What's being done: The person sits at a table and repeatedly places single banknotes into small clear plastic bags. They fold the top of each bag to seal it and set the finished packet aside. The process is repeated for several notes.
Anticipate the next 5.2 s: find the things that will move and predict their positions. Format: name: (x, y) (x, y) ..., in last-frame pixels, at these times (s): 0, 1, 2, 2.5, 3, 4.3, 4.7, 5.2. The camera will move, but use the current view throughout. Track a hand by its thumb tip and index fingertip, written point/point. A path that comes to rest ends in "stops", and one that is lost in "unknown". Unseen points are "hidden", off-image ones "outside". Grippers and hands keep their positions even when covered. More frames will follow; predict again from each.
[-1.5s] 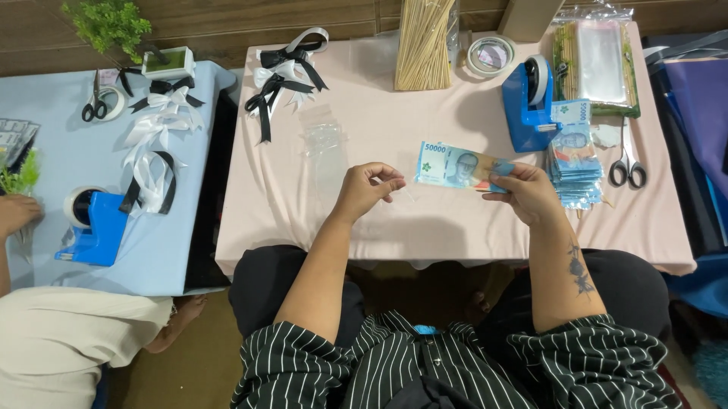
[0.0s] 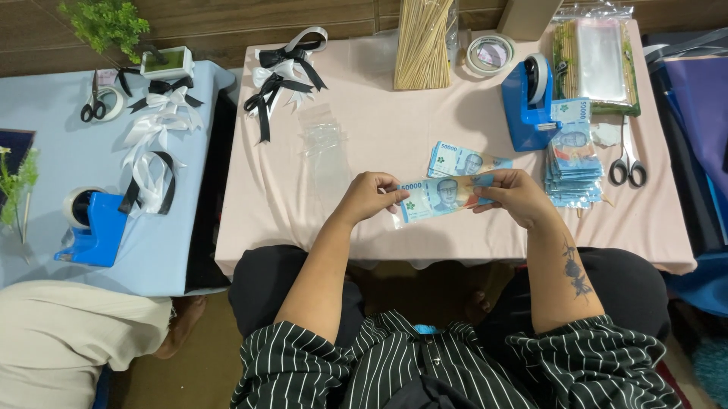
blue 50000 banknote: (446, 195) (428, 199) (421, 198) (419, 196) (415, 197) (422, 201) (423, 206) (422, 210)
small clear plastic bag: (438, 201) (425, 202) (419, 202) (417, 199) (413, 200) (419, 204) (419, 208) (418, 212)
left hand: (408, 196)/(405, 195) (418, 198)/(414, 195) (410, 198)/(409, 195) (413, 193)/(411, 192) (419, 189)/(417, 188) (418, 195)/(419, 199) (418, 201)/(416, 201) (412, 201)/(412, 200)
right hand: (473, 192)/(468, 183) (456, 182)/(467, 164) (459, 188)/(459, 181) (451, 178)/(454, 170) (431, 200)/(437, 188) (452, 199)/(460, 175) (451, 203)/(453, 191) (447, 210)/(444, 196)

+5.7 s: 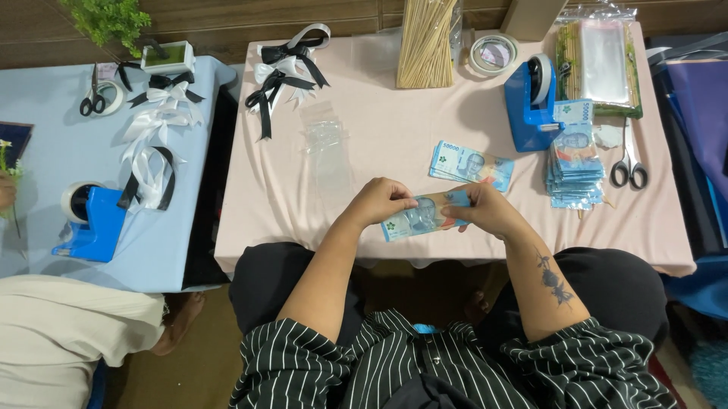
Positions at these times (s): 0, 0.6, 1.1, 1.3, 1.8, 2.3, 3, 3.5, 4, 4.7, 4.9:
blue 50000 banknote: (427, 214) (426, 212) (426, 207) (424, 212) (427, 199) (439, 162) (428, 172) (427, 172) (416, 169) stops
small clear plastic bag: (422, 215) (422, 213) (420, 210) (419, 215) (417, 199) (417, 154) (401, 163) (400, 162) (399, 163) (404, 170) (403, 171)
left hand: (415, 207)/(416, 205) (414, 205)/(415, 203) (414, 201)/(415, 198) (416, 206)/(418, 202) (418, 184)/(420, 183) (438, 204)/(427, 189) (425, 175)/(418, 182) (430, 179)/(415, 181) (431, 179)/(417, 186) (439, 180)/(429, 180) (440, 182)/(429, 181)
right hand: (443, 215)/(440, 202) (444, 213)/(439, 202) (443, 206)/(441, 197) (442, 213)/(438, 202) (436, 201)/(437, 194) (454, 177)/(458, 173) (442, 181)/(447, 176) (436, 182)/(446, 181) (439, 187)/(449, 185) (449, 187)/(457, 188) (445, 188)/(454, 191)

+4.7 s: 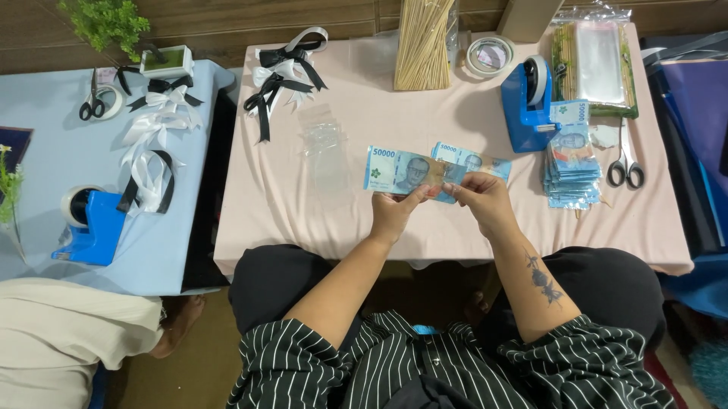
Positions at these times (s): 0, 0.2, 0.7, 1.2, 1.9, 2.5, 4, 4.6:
blue 50000 banknote: (414, 174) (410, 175) (403, 173) (399, 176) (426, 167) (425, 207) (431, 207) (413, 212)
small clear plastic bag: (402, 172) (401, 173) (401, 173) (400, 176) (426, 167) (425, 207) (431, 207) (416, 212)
left hand: (436, 182)/(426, 182) (438, 184)/(427, 182) (431, 184)/(418, 178) (438, 191)/(423, 178) (393, 165)/(385, 155) (380, 207)/(390, 211) (389, 215)/(398, 204) (427, 224)/(440, 201)
right hand: (447, 189)/(455, 190) (443, 189)/(452, 192) (445, 191)/(451, 184) (440, 191)/(446, 185) (466, 182)/(471, 174) (465, 209)/(460, 207) (424, 225)/(446, 196) (419, 229)/(441, 200)

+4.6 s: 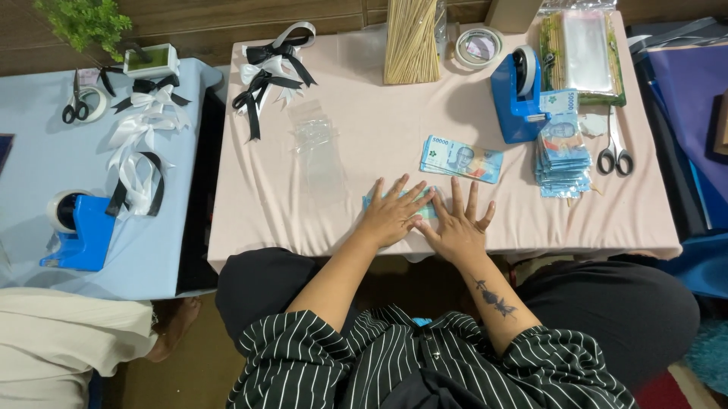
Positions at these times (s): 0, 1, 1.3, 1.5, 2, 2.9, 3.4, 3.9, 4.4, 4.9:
blue 50000 banknote: (407, 206) (405, 205) (405, 204) (405, 205) (405, 205) (404, 205) (403, 204) (408, 203) (425, 198) (422, 189)
small clear plastic bag: (409, 206) (407, 205) (408, 204) (408, 205) (406, 205) (404, 205) (403, 204) (408, 203) (425, 198) (422, 189)
left hand: (421, 217)/(433, 193) (421, 219)/(432, 197) (421, 219)/(432, 197) (422, 219)/(433, 196) (421, 219)/(429, 186) (421, 220)/(427, 193) (420, 220)/(428, 192) (410, 222)/(411, 208) (395, 190)/(393, 183) (393, 182)/(390, 177)
right hand: (414, 222)/(434, 193) (432, 223)/(455, 192) (418, 227)/(441, 192) (417, 227)/(440, 191) (414, 230)/(438, 192) (413, 242)/(430, 196) (416, 263)/(434, 218) (430, 233)/(433, 208) (458, 202)/(464, 193) (459, 197)/(460, 196)

